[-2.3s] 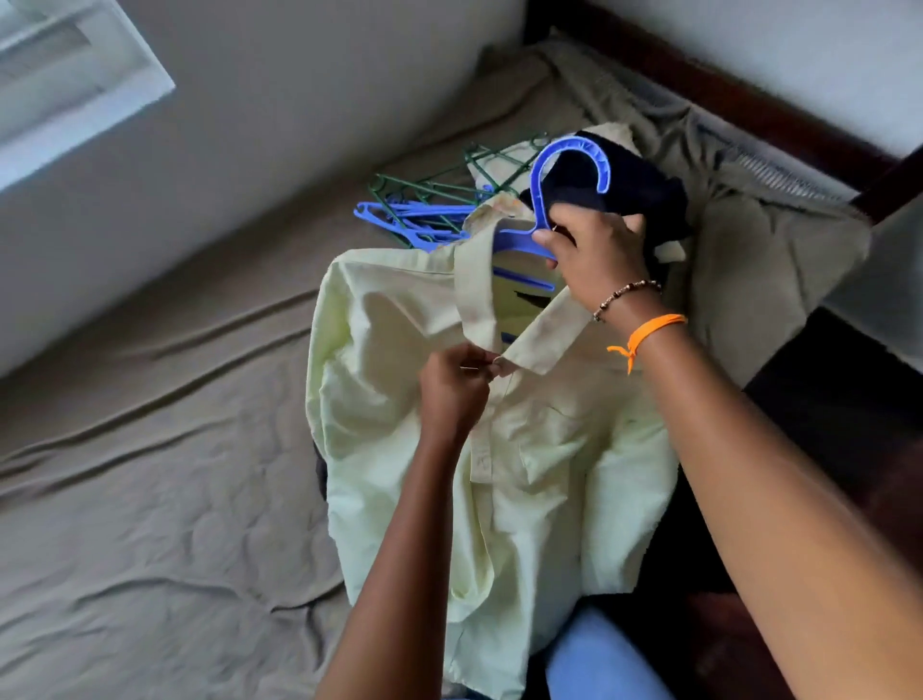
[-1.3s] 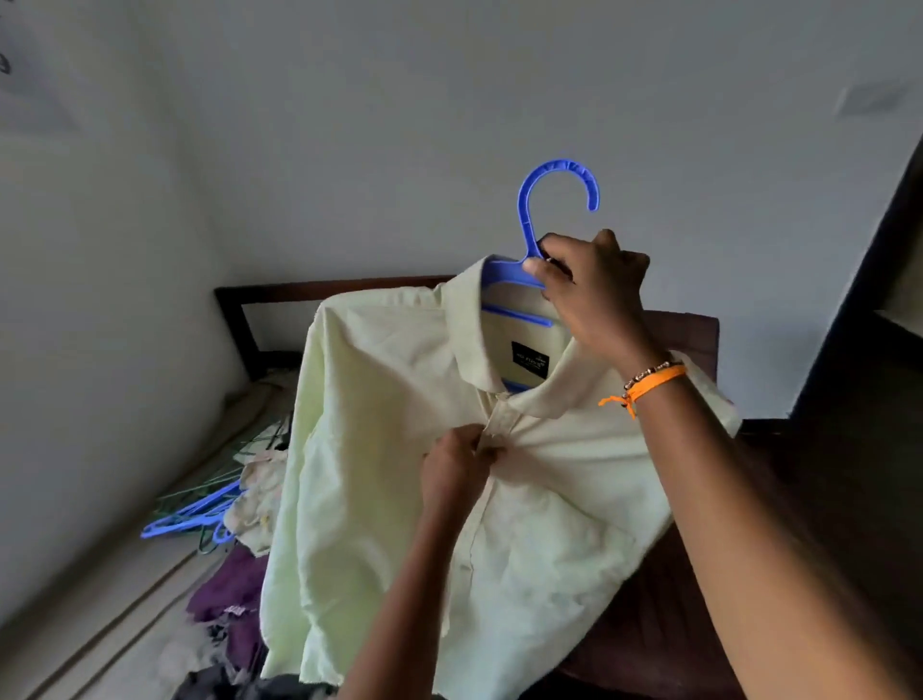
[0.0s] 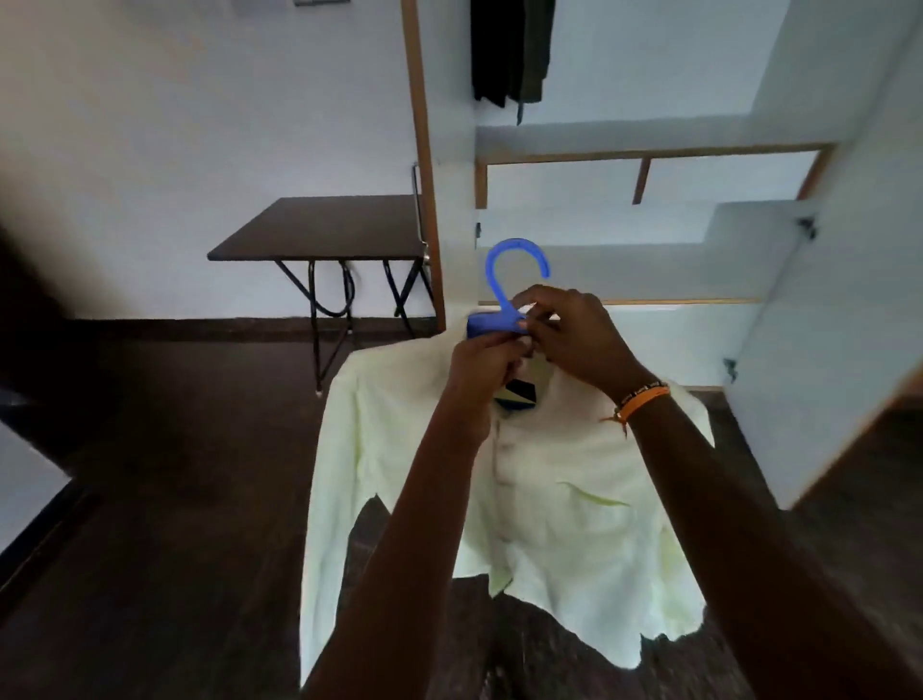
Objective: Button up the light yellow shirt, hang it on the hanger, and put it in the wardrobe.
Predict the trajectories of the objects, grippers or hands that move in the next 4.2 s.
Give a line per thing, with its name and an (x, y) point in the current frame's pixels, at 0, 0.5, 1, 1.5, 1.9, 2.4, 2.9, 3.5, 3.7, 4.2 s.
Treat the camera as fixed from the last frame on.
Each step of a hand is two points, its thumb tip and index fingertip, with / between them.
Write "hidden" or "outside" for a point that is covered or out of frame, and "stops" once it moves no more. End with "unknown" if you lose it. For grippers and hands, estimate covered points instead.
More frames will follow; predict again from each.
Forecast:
light yellow shirt: (512, 491) (590, 328) (670, 170) (693, 14) outside outside outside outside outside outside
blue plastic hanger: (502, 319) (603, 177) (672, 27) outside outside outside outside outside stops
left hand: (526, 346)/(532, 343) (628, 205)/(631, 193) (679, 47)/(686, 48) outside outside outside outside outside outside (579, 21)/(583, 9)
right hand: (525, 322)/(513, 313) (666, 285)/(675, 286) (750, 96)/(736, 98) outside outside outside outside outside outside (587, 24)/(581, 3)

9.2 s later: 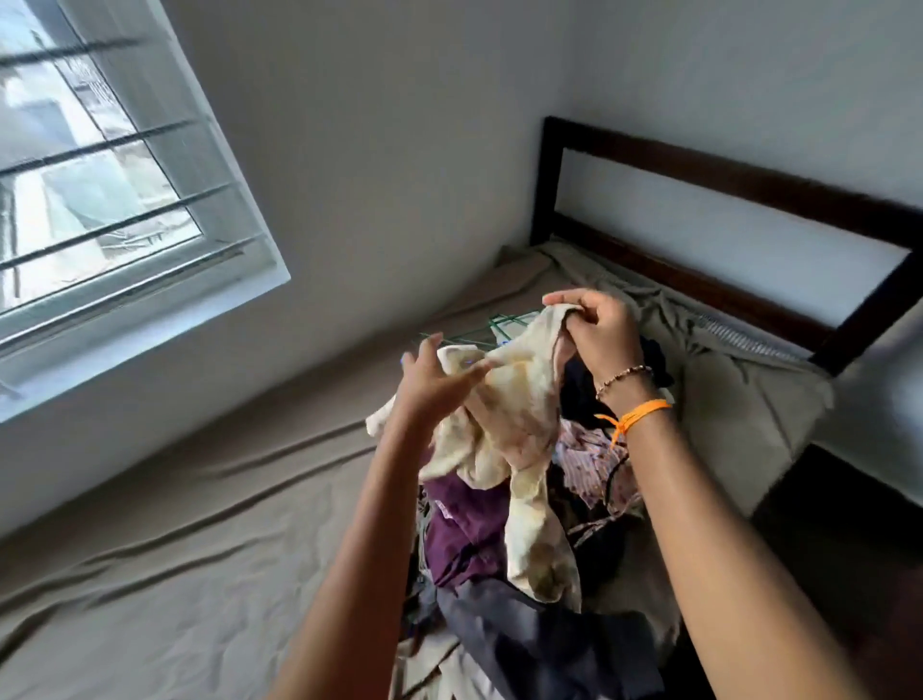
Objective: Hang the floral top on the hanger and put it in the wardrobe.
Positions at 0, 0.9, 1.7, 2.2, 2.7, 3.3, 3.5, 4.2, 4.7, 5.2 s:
floral top: (505, 426) (539, 369) (513, 467) (509, 464) (511, 453) (500, 449) (497, 448) (574, 435) (739, 542) outside
green plastic hanger: (525, 327) (525, 327) (525, 327) (524, 325) (478, 216) (471, 248) (470, 240) (621, 346) (904, 367) outside
left hand: (486, 362)/(449, 334) (487, 255)/(465, 246) (450, 383)/(452, 391) (467, 389)/(478, 382) (474, 362)/(480, 364) (450, 299)/(429, 331) (444, 278)/(428, 316) (496, 308)/(492, 314) (645, 312)/(672, 276) unknown
right hand: (571, 322)/(542, 302) (643, 260)/(642, 254) (541, 401)/(534, 395) (516, 360)/(506, 360) (539, 185)/(553, 192) (619, 219)/(619, 262) (644, 200)/(646, 243) (650, 258)/(677, 286) outside unknown

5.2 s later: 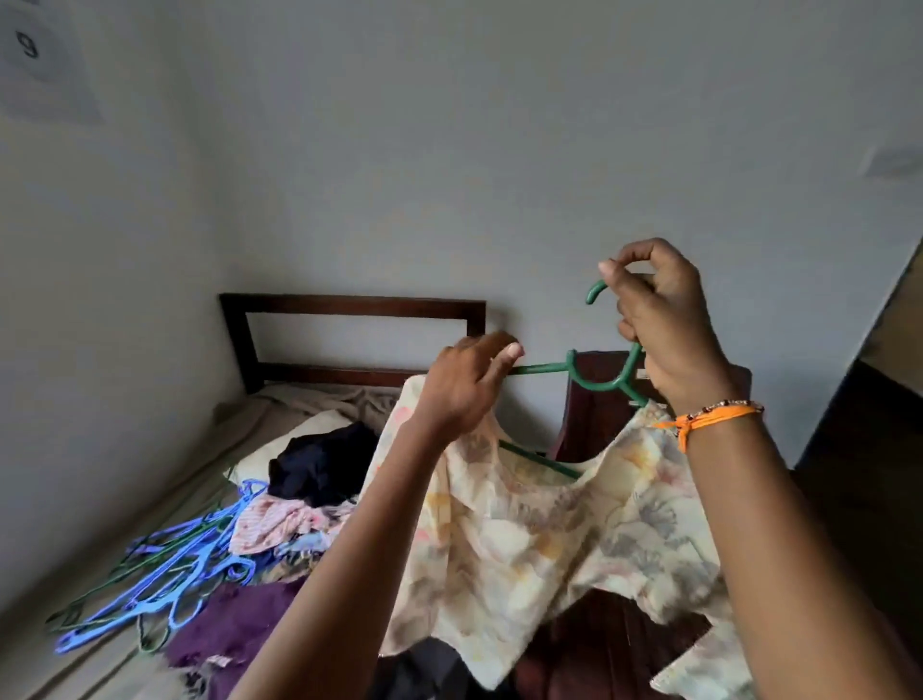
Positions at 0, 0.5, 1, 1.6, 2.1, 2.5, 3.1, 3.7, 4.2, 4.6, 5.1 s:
floral top: (548, 527) outside hidden hidden hidden hidden hidden hidden hidden hidden hidden
green plastic hanger: (591, 393) outside hidden hidden hidden hidden hidden hidden hidden hidden hidden
left hand: (522, 342)/(518, 358) outside unknown
right hand: (602, 261)/(618, 269) outside unknown

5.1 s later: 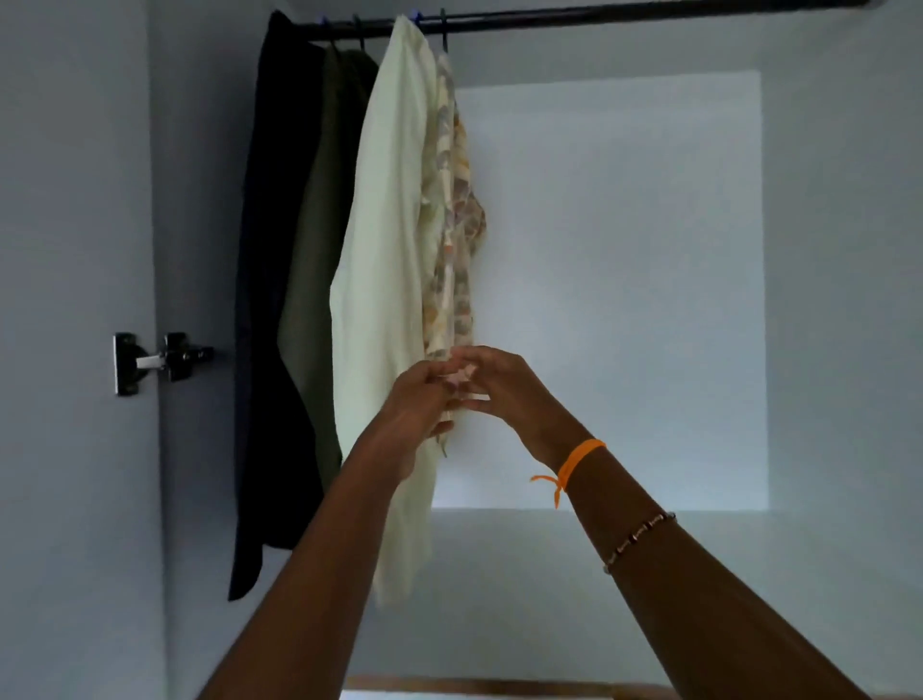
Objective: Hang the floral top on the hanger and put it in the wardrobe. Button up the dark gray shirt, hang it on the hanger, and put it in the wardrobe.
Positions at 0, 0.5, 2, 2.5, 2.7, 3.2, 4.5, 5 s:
left hand: (461, 376)/(468, 369) outside unknown
right hand: (460, 373)/(446, 365) outside unknown

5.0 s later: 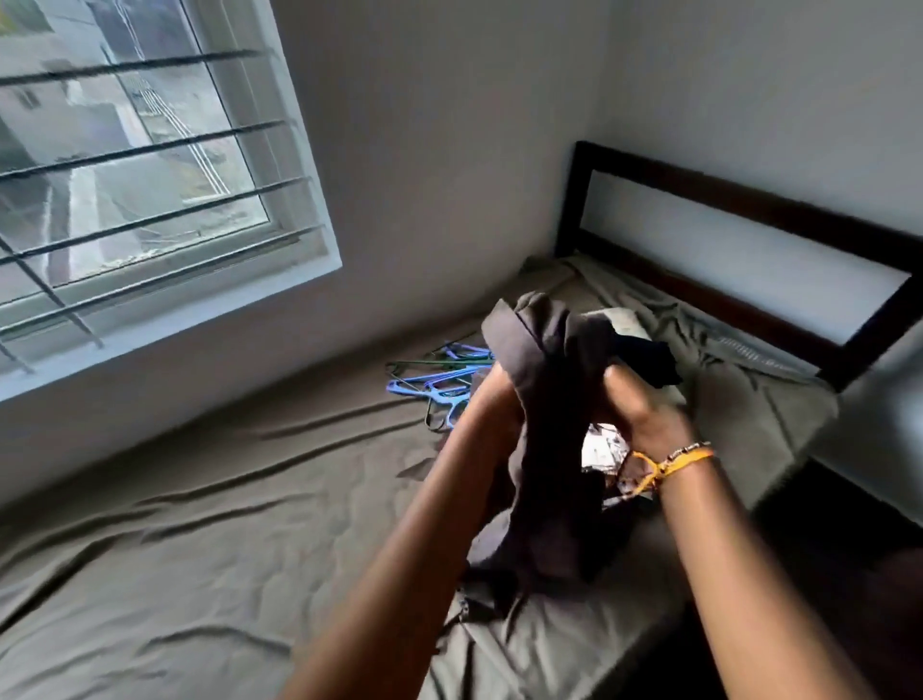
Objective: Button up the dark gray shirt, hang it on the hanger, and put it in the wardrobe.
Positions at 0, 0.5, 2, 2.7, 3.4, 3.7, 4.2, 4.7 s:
dark gray shirt: (548, 433) (546, 449) (556, 316) (554, 349) (536, 502) (539, 509) (538, 504) (543, 526)
right hand: (593, 366)/(577, 367) (618, 326)/(617, 317) (834, 112)/(806, 34) (743, 97)/(820, 1) (544, 530)/(534, 521) (561, 507)/(571, 490) (543, 492)/(552, 494) (604, 522)/(599, 513)

